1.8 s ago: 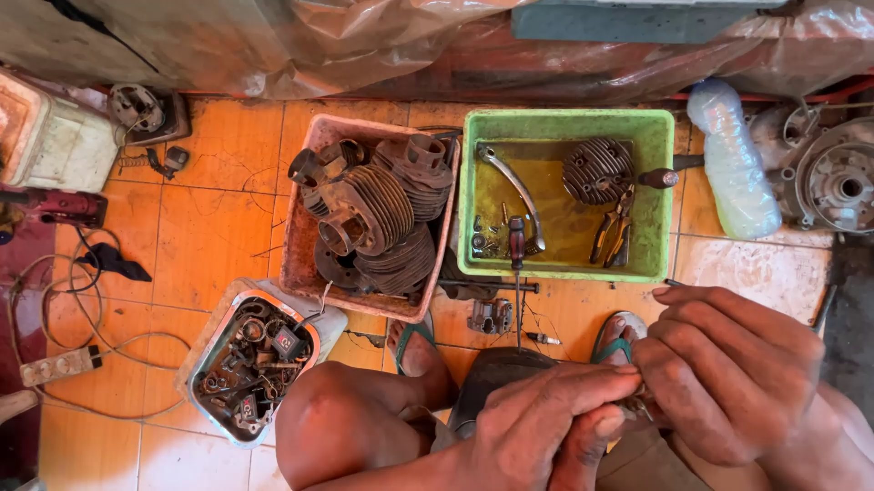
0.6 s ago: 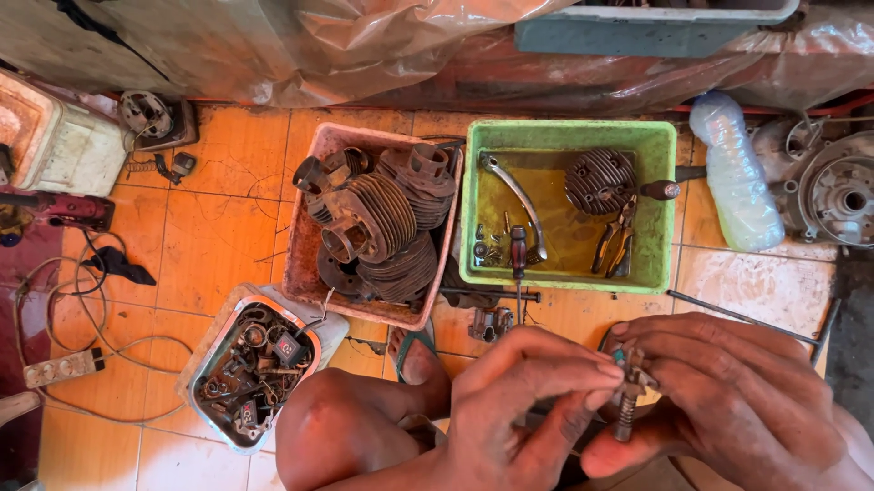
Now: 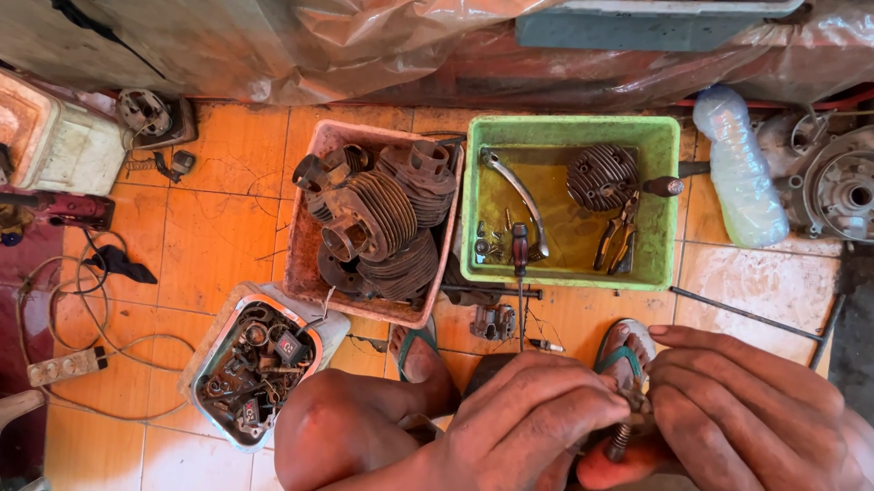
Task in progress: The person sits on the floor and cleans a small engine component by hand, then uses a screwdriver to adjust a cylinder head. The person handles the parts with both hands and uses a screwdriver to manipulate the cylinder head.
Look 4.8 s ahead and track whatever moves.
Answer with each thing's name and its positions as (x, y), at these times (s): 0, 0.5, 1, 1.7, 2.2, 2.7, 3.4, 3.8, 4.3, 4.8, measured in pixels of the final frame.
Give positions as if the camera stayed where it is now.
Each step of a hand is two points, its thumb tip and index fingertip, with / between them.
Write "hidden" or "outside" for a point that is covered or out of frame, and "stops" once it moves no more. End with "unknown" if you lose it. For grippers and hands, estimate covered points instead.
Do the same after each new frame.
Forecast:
small metal engine part with coil spring: (630, 413) (630, 422) (655, 445) (650, 459) (650, 451) (637, 438) (631, 423) (644, 417) (640, 443) (654, 458)
left hand: (611, 418)/(619, 406) (611, 423)/(617, 415) (621, 464)/(632, 444) (618, 476)/(634, 456) (618, 465)/(628, 444) (630, 481)/(595, 445) (624, 465)/(592, 434) (622, 454)/(629, 421) (600, 425)/(623, 385) (610, 443)/(633, 416)
right hand: (633, 415)/(658, 398) (648, 414)/(663, 405) (634, 426)/(672, 411) (643, 448)/(657, 423) outside/(640, 414) (636, 490)/(633, 402) (639, 466)/(628, 403) (599, 483)/(639, 394) outside/(629, 396) outside/(619, 441)

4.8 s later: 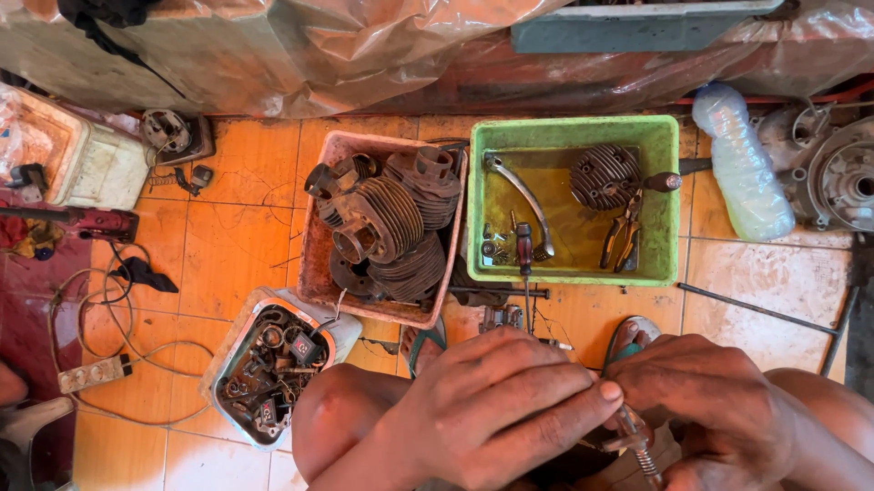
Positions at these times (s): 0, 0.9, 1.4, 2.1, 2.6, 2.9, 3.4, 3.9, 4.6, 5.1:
small metal engine part with coil spring: (634, 432) (609, 407) (591, 427) (564, 438) (570, 437) (573, 443) (565, 458) (593, 472) (613, 474) (617, 475)
left hand: (592, 420)/(612, 393) (579, 378)/(581, 380) (548, 395)/(561, 381) (529, 431)/(532, 409) (541, 437)/(546, 405) (541, 433)/(547, 401) (542, 450)/(548, 417) (532, 457)/(557, 428) (559, 461)/(564, 440) (568, 473)/(568, 450)
right hand: outside/(606, 423) (612, 486)/(621, 369) (611, 457)/(596, 394) (576, 473)/(571, 410) (594, 447)/(589, 410) (585, 458)/(584, 411) (583, 465)/(576, 435) outside/(613, 453) outside/(625, 435) outside/(620, 456)

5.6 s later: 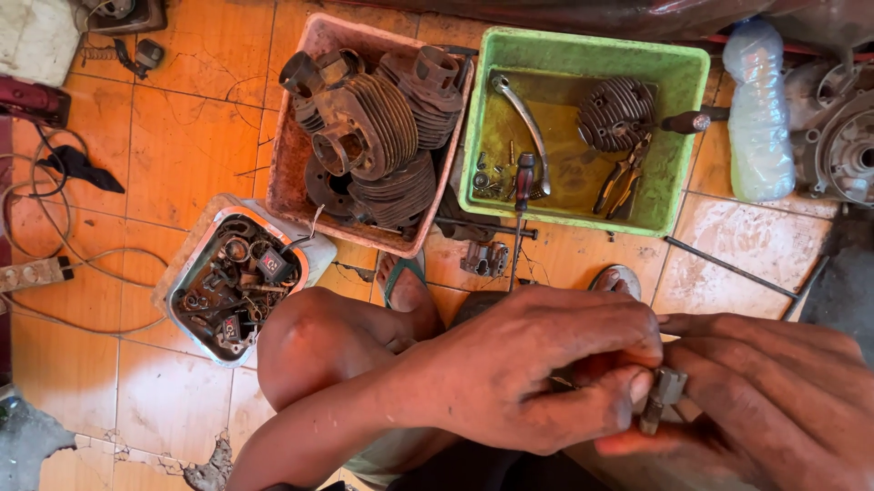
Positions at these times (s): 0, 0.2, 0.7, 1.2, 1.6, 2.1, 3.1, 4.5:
small metal engine part with coil spring: (662, 396) (662, 399) (681, 411) (682, 395) (692, 381) (691, 375) (683, 386) (713, 243)
left hand: (620, 389)/(635, 377) (626, 393)/(627, 384) (642, 405)/(654, 395) (652, 388)/(650, 378) (679, 470)/(679, 373) (681, 456)/(677, 376) (660, 411)/(674, 405) (682, 252)/(711, 231)
right hand: (602, 441)/(656, 356) (616, 456)/(652, 374) (611, 466)/(662, 374) (615, 453)/(672, 377) (614, 431)/(677, 370) (634, 407)/(667, 329) (621, 428)/(668, 350) (709, 304)/(732, 197)

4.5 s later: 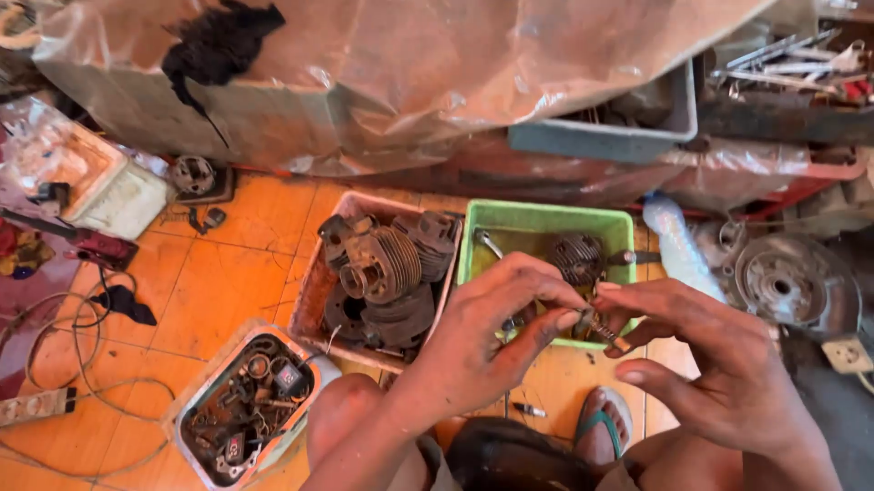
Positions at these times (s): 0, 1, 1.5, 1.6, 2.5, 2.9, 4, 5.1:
small metal engine part with coil spring: (595, 325) (613, 330) (617, 348) (616, 356) (623, 367) (611, 351) (580, 378) (588, 393)
left hand: (569, 324)/(578, 309) (581, 349)/(597, 312) (575, 369)/(605, 327) (576, 366)/(603, 340) (578, 371)/(592, 358) (579, 359)/(582, 340) (569, 376)/(570, 359) (569, 378)/(571, 372)
right hand: (618, 376)/(607, 300) (602, 359)/(629, 312) (615, 394)/(611, 332) (605, 397)/(613, 334) (618, 414)/(609, 360) (603, 398)/(597, 330) (577, 402)/(594, 389) (563, 426)/(619, 384)

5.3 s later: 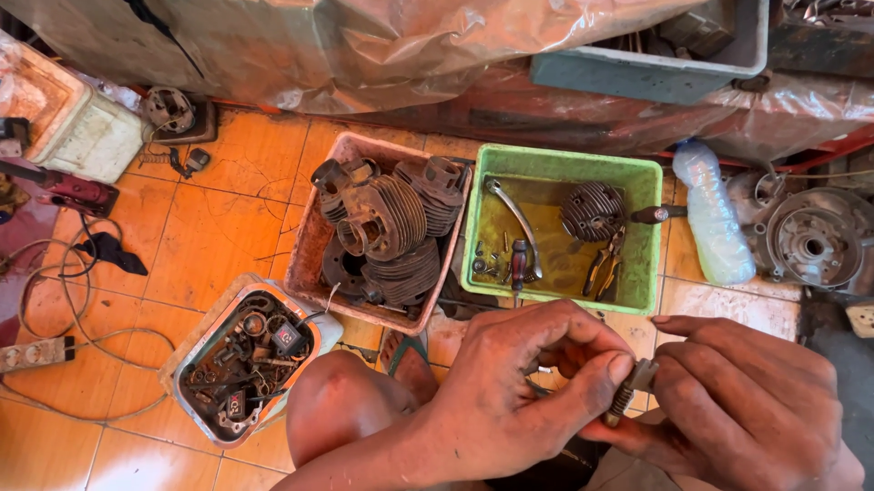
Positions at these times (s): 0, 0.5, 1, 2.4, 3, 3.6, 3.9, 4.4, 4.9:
small metal engine part with coil spring: (631, 385) (637, 406) (655, 406) (653, 422) (680, 449) (672, 456) (663, 458) (651, 430) (648, 456)
left hand: (615, 372)/(614, 368) (610, 396)/(598, 392) outside/(662, 356) (621, 482)/(662, 382) (623, 412)/(660, 406) (624, 431)/(656, 417) (624, 434)/(646, 416) (586, 406)/(637, 394) (598, 425)/(629, 410)
right hand: (588, 409)/(651, 384) (581, 461)/(659, 418) (610, 477)/(675, 392) (609, 488)/(656, 424) outside/(680, 427) (663, 488)/(672, 451) (650, 485)/(673, 457) (641, 490)/(648, 401) outside/(647, 449)

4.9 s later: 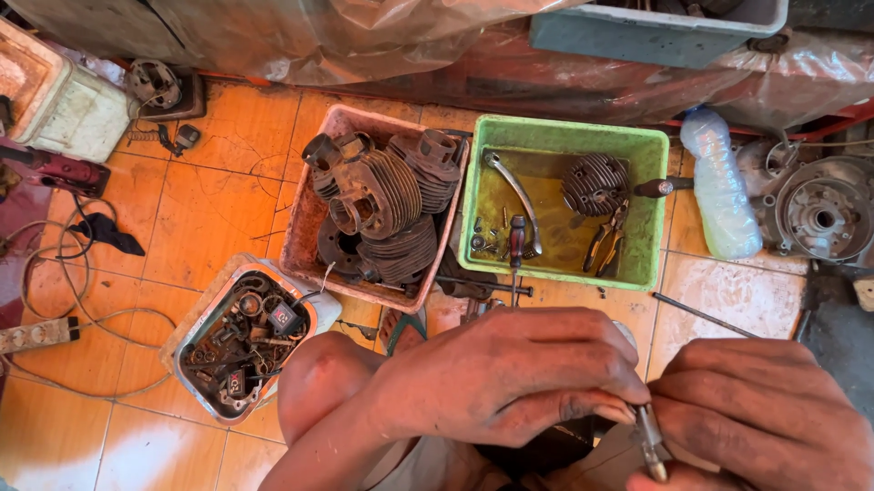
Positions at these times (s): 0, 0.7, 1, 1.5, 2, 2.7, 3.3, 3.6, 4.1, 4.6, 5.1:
small metal engine part with coil spring: (649, 436) (642, 391) (637, 390) (643, 379) (646, 364) (653, 377) (634, 366) (644, 383) (661, 392) (674, 359) (679, 377)
left hand: (598, 406)/(630, 391) (613, 390)/(623, 363) (611, 395)/(615, 364) (614, 384)/(619, 357) (606, 372)/(620, 352) (620, 405)/(633, 325) (634, 393)/(643, 341) (633, 392)/(649, 355) (628, 401)/(644, 369) (655, 377)/(657, 358) (661, 406)/(650, 391)
right hand: (618, 477)/(648, 428) (624, 449)/(653, 368) (624, 457)/(642, 371) (639, 446)/(657, 392) (653, 412)/(642, 378) (689, 410)/(666, 419) (662, 403)/(655, 337) (651, 417)/(636, 326) (683, 410)/(633, 344) (711, 357)/(657, 330) (735, 362)/(650, 359)

